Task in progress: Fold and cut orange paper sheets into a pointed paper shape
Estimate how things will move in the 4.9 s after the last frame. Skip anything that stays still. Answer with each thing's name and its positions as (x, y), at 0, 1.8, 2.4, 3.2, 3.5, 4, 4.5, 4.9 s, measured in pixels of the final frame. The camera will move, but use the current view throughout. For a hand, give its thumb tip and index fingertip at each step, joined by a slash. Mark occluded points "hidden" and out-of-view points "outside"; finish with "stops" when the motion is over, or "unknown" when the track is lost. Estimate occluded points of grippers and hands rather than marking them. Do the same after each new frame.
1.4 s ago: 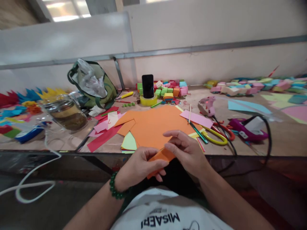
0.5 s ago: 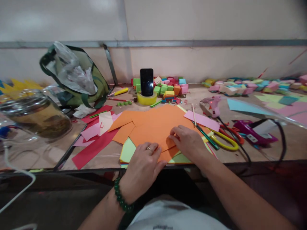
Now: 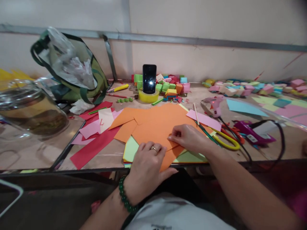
folded orange paper sheet: (164, 144) hidden hidden hidden (170, 144) (176, 142) (180, 139) (195, 156)

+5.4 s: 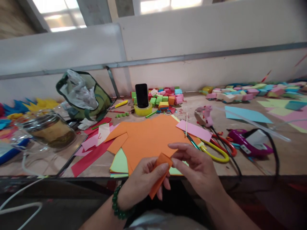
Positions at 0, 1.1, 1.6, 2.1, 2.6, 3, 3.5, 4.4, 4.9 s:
folded orange paper sheet: (161, 166) (153, 152) (157, 151) (155, 146) (156, 160) (162, 155) (152, 152) (150, 152) (147, 153)
left hand: (169, 164)/(168, 176) (144, 155)/(150, 154) (152, 158)/(152, 154) (151, 150)/(156, 151) (156, 159)/(157, 168) (142, 160)/(140, 170) (143, 154)/(149, 148) (144, 163)/(143, 154) (145, 171)/(143, 158)
right hand: (173, 158)/(170, 148) (162, 150)/(159, 150) (173, 155)/(165, 157) (166, 148)/(167, 137) (156, 153)/(157, 154) (175, 140)/(177, 142) (157, 144)/(160, 148) (157, 146)/(166, 149) (153, 154)/(161, 156)

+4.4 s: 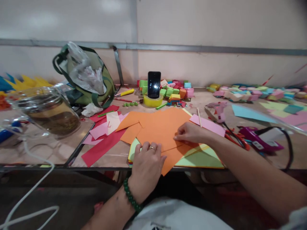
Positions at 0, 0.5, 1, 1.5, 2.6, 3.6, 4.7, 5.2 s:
folded orange paper sheet: (168, 144) (167, 146) (164, 146) (170, 151) (173, 144) (172, 148) (172, 148) (172, 142)
left hand: (165, 155)/(161, 146) (168, 164)/(162, 150) (165, 160)/(162, 152) (171, 151)/(166, 142) (175, 148)/(171, 132) (168, 143)/(161, 127) (172, 160)/(169, 159) (168, 155)/(170, 158)
right hand: (174, 138)/(184, 142) (173, 146)/(180, 149) (173, 144)/(169, 137) (180, 147)/(176, 153) (176, 151)/(176, 133) (186, 143)/(185, 139) (178, 143)/(175, 136) (185, 145)/(179, 146)

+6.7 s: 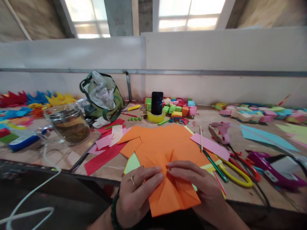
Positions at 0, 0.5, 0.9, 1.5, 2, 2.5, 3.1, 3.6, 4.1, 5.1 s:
folded orange paper sheet: (167, 181) (170, 181) (169, 180) (167, 178) (165, 168) (163, 165) (164, 164) (163, 162) (164, 163) (166, 162)
left hand: (153, 190)/(162, 176) (153, 180)/(155, 166) (151, 188)/(162, 162) (164, 195)/(167, 183) (162, 171)/(153, 157) (160, 164)/(163, 161) (158, 160)/(160, 162) (158, 158)/(160, 158) (159, 161)/(159, 162) (157, 159)/(154, 164)
right hand: (176, 187)/(170, 177) (184, 188)/(172, 178) (180, 191)/(172, 179) (178, 195)/(168, 184) (174, 169)/(187, 151) (170, 165)/(172, 153) (171, 164)/(170, 161) (170, 162)/(168, 157) (171, 165)/(169, 158) (172, 167)/(171, 158)

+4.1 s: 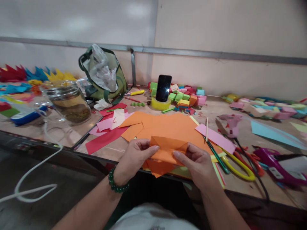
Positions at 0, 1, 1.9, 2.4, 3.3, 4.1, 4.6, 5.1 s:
folded orange paper sheet: (167, 150) (169, 150) (169, 151) (170, 158) (168, 158) (167, 160) (169, 157) (167, 162)
left hand: (162, 148)/(161, 148) (161, 146)/(157, 150) (162, 148)/(158, 150) (159, 149)/(158, 148) (150, 140)/(157, 156) (160, 152)/(155, 161) (160, 159)/(161, 157) (164, 152)/(160, 161)
right hand: (175, 153)/(173, 146) (176, 155)/(174, 146) (177, 154)/(176, 144) (179, 167)/(176, 157) (182, 167)/(173, 162) (181, 167)/(174, 163) (181, 167)/(175, 160) (181, 168)/(172, 163)

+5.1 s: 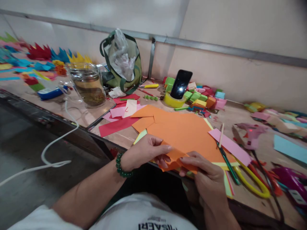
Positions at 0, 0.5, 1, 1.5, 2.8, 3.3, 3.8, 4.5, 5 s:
folded orange paper sheet: (177, 159) (177, 157) (175, 152) (173, 150) (183, 147) (180, 147) (176, 151) stops
left hand: (178, 148)/(171, 156) (178, 154)/(174, 158) (174, 150)/(170, 154) (173, 148)/(170, 152) (180, 142)/(181, 150) (180, 146)/(175, 135) (166, 149)/(174, 149) (166, 152)/(172, 149) (166, 150)/(166, 155)
right hand: (190, 167)/(183, 161) (188, 165)/(183, 165) (193, 153)/(190, 140) (191, 149)/(193, 137) (192, 154)/(202, 145) (194, 151)/(201, 139) (185, 149)/(185, 138) stops

